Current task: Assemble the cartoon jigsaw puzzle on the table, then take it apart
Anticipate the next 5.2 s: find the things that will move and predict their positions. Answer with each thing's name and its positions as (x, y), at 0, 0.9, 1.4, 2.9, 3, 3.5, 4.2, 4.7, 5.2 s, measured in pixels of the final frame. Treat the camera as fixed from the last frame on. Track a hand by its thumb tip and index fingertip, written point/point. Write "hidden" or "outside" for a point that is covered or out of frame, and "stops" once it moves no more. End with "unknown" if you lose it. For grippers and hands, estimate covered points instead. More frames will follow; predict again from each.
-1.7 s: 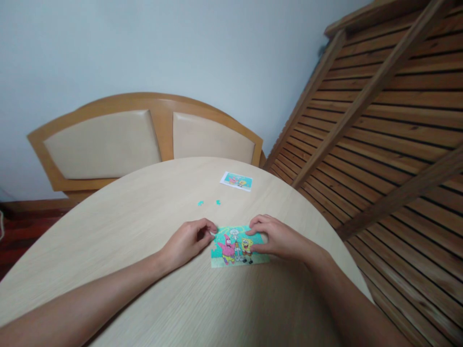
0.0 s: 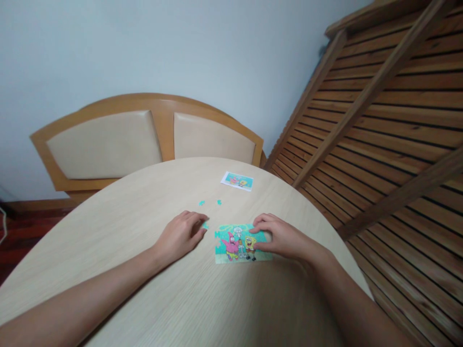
turquoise puzzle piece: (205, 226) (209, 224) (212, 232) (213, 232) hidden hidden hidden hidden hidden
turquoise puzzle piece: (202, 203) (202, 203) (202, 203) (202, 203) (202, 205) (203, 216) (204, 232) (214, 233) (217, 235)
left hand: (204, 228)/(208, 220) (208, 224)/(211, 217) (211, 228)/(213, 215) (212, 230)/(216, 224) (209, 224)/(211, 214) (205, 224)/(207, 222) (200, 231)/(202, 232) (213, 233)/(212, 238) (216, 235)/(220, 235)

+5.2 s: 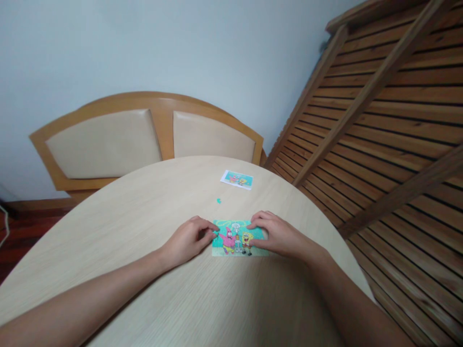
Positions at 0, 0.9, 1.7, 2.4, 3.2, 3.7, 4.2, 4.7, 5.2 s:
cartoon jigsaw puzzle: (239, 237) (240, 238) (239, 237) (218, 223) stops
turquoise puzzle piece: (218, 200) (218, 200) (218, 200) (233, 211) (250, 224) (251, 225) (246, 224) (241, 225) (240, 226)
left hand: (215, 233)/(219, 233) (217, 236)/(216, 238) (215, 248)/(216, 244) (206, 223)/(204, 224) (213, 241)/(223, 231) stops
right hand: (248, 244)/(247, 231) (249, 244)/(247, 231) (231, 212)/(231, 212) (255, 206)/(248, 207) (251, 226)/(251, 221) (251, 228)/(251, 223) (246, 225)/(244, 224) (243, 226)/(241, 224) (243, 229)/(242, 225)

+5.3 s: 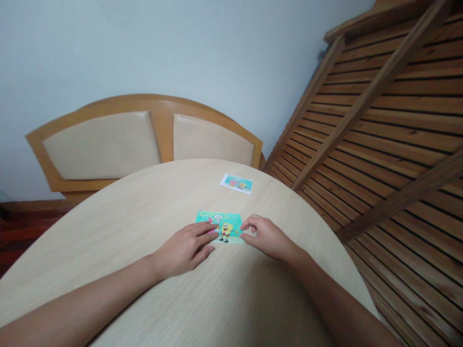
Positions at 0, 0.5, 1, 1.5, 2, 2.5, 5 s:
cartoon jigsaw puzzle: (220, 228) (222, 228) (231, 227) (233, 227) (274, 210) (273, 199) (241, 229)
left hand: (213, 249)/(222, 236) (213, 250)/(224, 236) (208, 240)/(219, 231) (211, 244)/(219, 227) stops
right hand: (243, 235)/(241, 231) (223, 260)/(224, 233) (220, 268)/(225, 233) (218, 268)/(224, 232) (257, 224)/(265, 210) (254, 218)/(260, 201) (237, 273)/(233, 247)

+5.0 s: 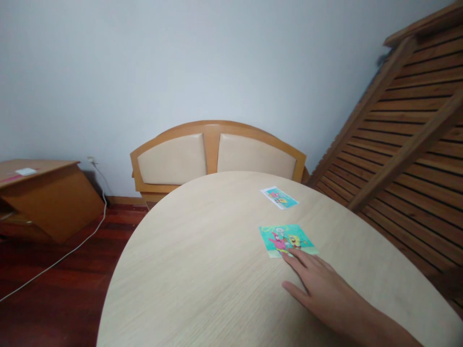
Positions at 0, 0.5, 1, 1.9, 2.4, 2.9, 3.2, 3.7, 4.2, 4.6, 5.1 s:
cartoon jigsaw puzzle: (288, 240) (269, 252) (270, 253) (254, 252) (256, 247) (255, 251) (255, 249) (254, 248) (260, 245) (264, 249) (269, 250)
right hand: (286, 282)/(280, 257) (270, 273)/(265, 234) (265, 268)/(261, 237) (250, 273)/(249, 235) (255, 256)/(259, 229) (254, 261)/(256, 233) (253, 258)/(255, 234) (260, 274)/(255, 239) (263, 248)/(256, 248) (272, 229)/(267, 227) (279, 220)/(277, 219)

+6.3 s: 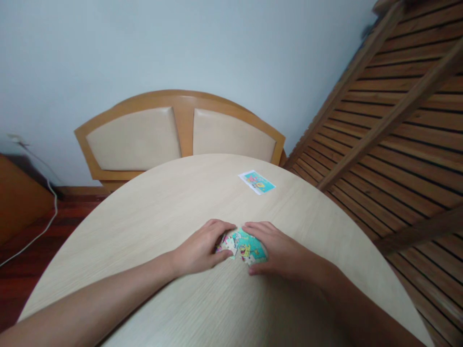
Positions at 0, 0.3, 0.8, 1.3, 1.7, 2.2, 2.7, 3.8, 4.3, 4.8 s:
cartoon jigsaw puzzle: (242, 246) (240, 246) (236, 241) (232, 241) (233, 243) (231, 240) (233, 243) (234, 246) (233, 250) (230, 249)
left hand: (230, 254)/(238, 230) (231, 257)/(240, 234) (230, 239)/(231, 234) (226, 229)/(229, 230) (232, 238)/(231, 238) (231, 236)/(232, 238) (232, 238)/(232, 238) (223, 246)/(232, 233) (221, 239)/(230, 231) (215, 251)/(226, 245)
right hand: (251, 278)/(241, 230) (251, 254)/(234, 233) (238, 235)/(238, 240) (241, 231)/(237, 229) (232, 256)/(226, 241) (237, 239)/(231, 228) (239, 234)/(236, 234) (244, 244)/(238, 243) (244, 261)/(241, 229) (240, 250)/(233, 247)

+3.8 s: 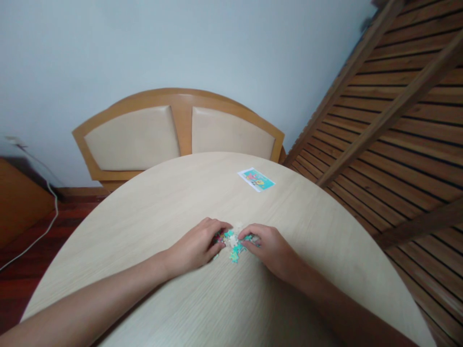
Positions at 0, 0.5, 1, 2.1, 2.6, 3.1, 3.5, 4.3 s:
left hand: (223, 244)/(232, 230) (221, 237)/(230, 228) (215, 249)/(226, 243) (211, 241)/(223, 238) (220, 264)/(231, 231) (217, 249)/(228, 236) (207, 258)/(214, 244) (222, 241)/(219, 243)
right hand: (244, 241)/(238, 240) (245, 258)/(241, 227) (240, 247)/(233, 244) (237, 234)/(233, 233) (259, 260)/(251, 251) (248, 232)/(243, 236) (247, 240)/(239, 241) (227, 263)/(227, 235)

